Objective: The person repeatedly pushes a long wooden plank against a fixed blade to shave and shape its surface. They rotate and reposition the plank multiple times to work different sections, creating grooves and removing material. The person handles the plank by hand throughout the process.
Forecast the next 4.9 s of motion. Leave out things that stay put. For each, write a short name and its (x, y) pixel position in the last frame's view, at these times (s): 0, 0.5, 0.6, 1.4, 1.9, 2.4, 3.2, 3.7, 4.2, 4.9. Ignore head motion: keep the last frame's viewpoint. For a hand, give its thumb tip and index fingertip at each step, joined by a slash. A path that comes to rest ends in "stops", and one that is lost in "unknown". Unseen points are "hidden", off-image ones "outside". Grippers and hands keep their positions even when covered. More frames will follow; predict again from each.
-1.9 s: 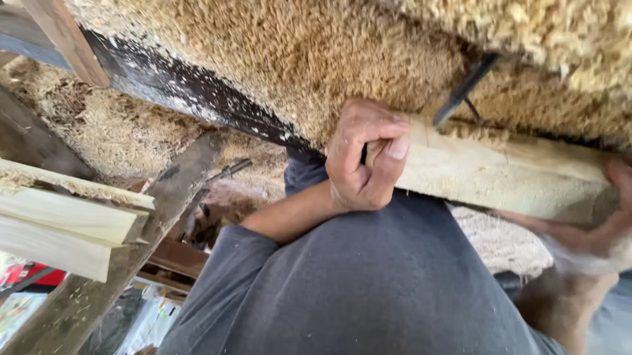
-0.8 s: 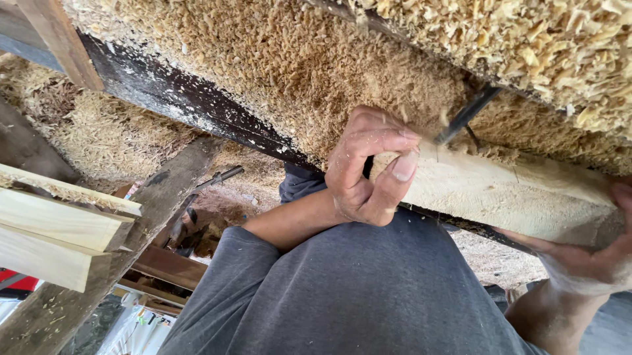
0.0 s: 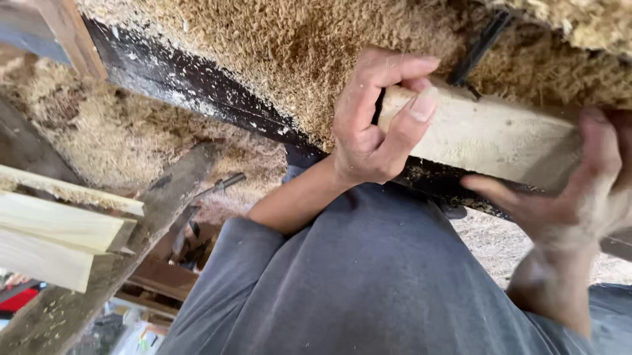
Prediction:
long pale wooden plank: (499, 141) (496, 151) (489, 165) (491, 150) (502, 150) (493, 156) (486, 146) (476, 149) (466, 136) (452, 136)
left hand: (416, 108)/(416, 80) (413, 127)/(412, 95) (406, 125)/(405, 95) (405, 129)/(410, 93) (418, 122)/(418, 86) (407, 121)/(415, 84) (382, 127)/(389, 86) (386, 118)/(390, 74) (374, 124)/(374, 84) (356, 115)/(358, 62)
right hand: (485, 168)/(596, 115) (463, 185)/(563, 138) (457, 191)/(545, 149) (459, 180)/(556, 134) (455, 186)/(564, 142) (455, 187)/(554, 146) (447, 186)/(544, 144) (440, 186)/(531, 138) (437, 178)/(528, 133) (424, 175)/(517, 125)

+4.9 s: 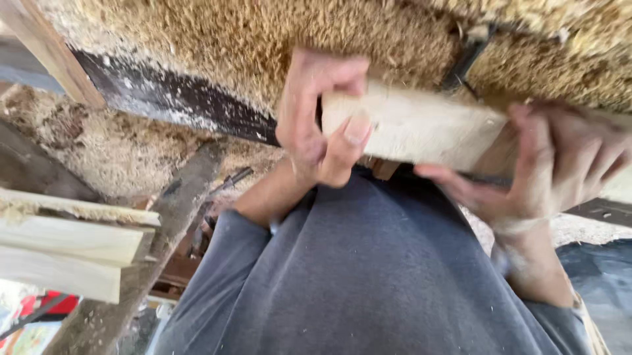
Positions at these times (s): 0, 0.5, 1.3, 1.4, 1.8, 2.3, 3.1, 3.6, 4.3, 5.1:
long pale wooden plank: (449, 133) (440, 139) (488, 139) (484, 136) (449, 129) (482, 151) (479, 142) (478, 145) (521, 153) (511, 139)
left hand: (350, 124)/(348, 71) (341, 125)/(337, 76) (395, 137)/(392, 86) (403, 131)/(402, 83) (358, 115)/(356, 57) (390, 147)/(386, 96) (397, 158)/(395, 104) (391, 138)/(395, 95) (403, 125)/(400, 105) (413, 116)/(415, 90)
right hand: (425, 169)/(516, 113) (419, 170)/(505, 115) (452, 171)/(548, 119) (458, 175)/(553, 124) (416, 157)/(515, 100) (444, 179)/(534, 129) (456, 179)/(546, 127) (461, 175)/(555, 128) (485, 177)/(578, 130) (493, 167)/(576, 120)

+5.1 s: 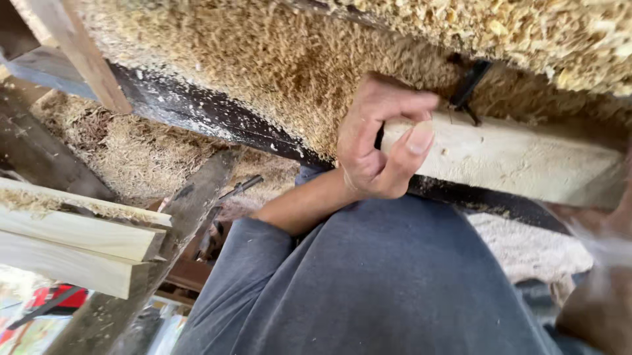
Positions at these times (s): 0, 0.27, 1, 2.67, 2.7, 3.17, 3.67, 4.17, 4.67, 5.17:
long pale wooden plank: (513, 163) (503, 161) (573, 216) (367, 161) (364, 159) (330, 152) (380, 165) (399, 157) (403, 154) (406, 151)
left hand: (417, 136)/(420, 113) (416, 133)/(417, 105) (370, 153)/(349, 100) (300, 178)/(244, 102) (299, 178)/(242, 103) (267, 162)/(177, 90) (333, 172)/(280, 107) (344, 172)/(306, 96) (341, 165)/(311, 88) (340, 165)/(314, 87)
right hand: (498, 188)/(579, 147) (502, 182)/(580, 140) (421, 167)/(476, 120) unknown

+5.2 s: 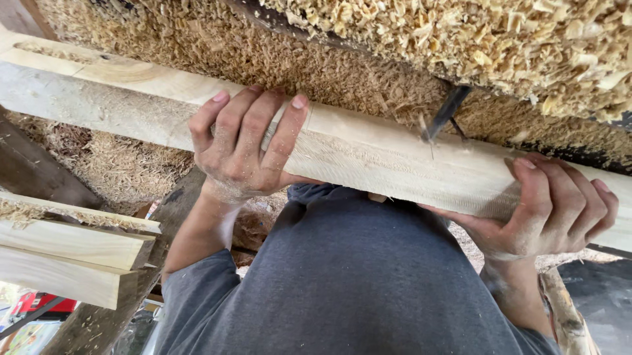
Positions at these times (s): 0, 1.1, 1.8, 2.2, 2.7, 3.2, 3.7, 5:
long pale wooden plank: (395, 161) (388, 156) (400, 162) (403, 160) (403, 151) (399, 163) (407, 166) (413, 167)
left hand: (329, 176)/(301, 97) (337, 172)/(296, 88) (335, 179)/(312, 108) (334, 175)/(311, 106) (341, 170)/(308, 98) (345, 183)/(315, 113) (337, 176)/(323, 111) (351, 187)/(330, 118)
right hand: (427, 208)/(517, 168) (438, 181)/(522, 142) (438, 213)/(531, 171) (441, 206)/(538, 168) (458, 192)/(561, 156) (450, 201)/(538, 168) (449, 209)/(545, 171) (459, 204)/(550, 177)

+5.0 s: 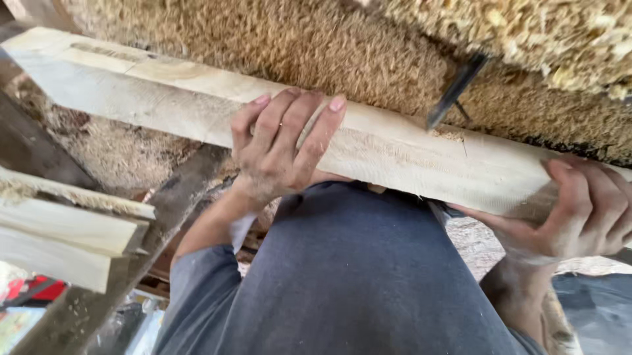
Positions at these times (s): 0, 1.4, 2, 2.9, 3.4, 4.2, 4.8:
long pale wooden plank: (415, 158) (414, 139) (424, 166) (423, 146) (425, 163) (431, 158) (431, 161)
left hand: (352, 173)/(334, 101) (375, 165)/(327, 97) (352, 160)/(347, 109) (377, 173)/(346, 94) (372, 183)/(353, 114) (348, 125)/(367, 99) (386, 185)/(362, 110)
right hand: (458, 199)/(552, 173) (481, 194)/(561, 147) (462, 201)/(562, 175) (491, 192)/(588, 149) (479, 199)/(578, 161) (484, 203)/(597, 173) (500, 192)/(593, 158)

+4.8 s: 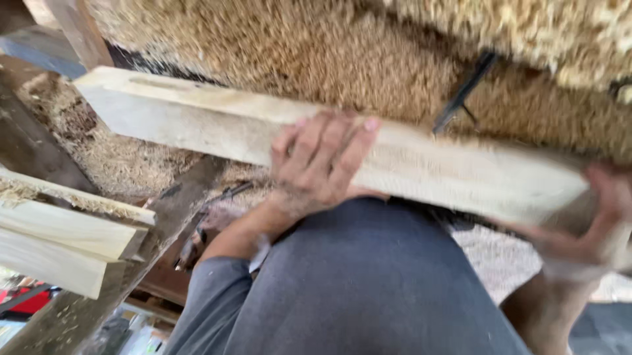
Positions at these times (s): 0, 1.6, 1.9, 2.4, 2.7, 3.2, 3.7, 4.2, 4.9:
long pale wooden plank: (434, 170) (439, 167) (410, 165) (413, 162) (416, 158) (415, 144) (418, 166) (421, 164) (417, 141)
left hand: (391, 191)/(370, 115) (402, 188)/(381, 111) (361, 191)/(338, 100) (357, 188)/(337, 93) (351, 171)/(343, 77) (374, 181)/(325, 92) (363, 190)/(342, 103) (365, 185)/(350, 93) (386, 177)/(342, 89)

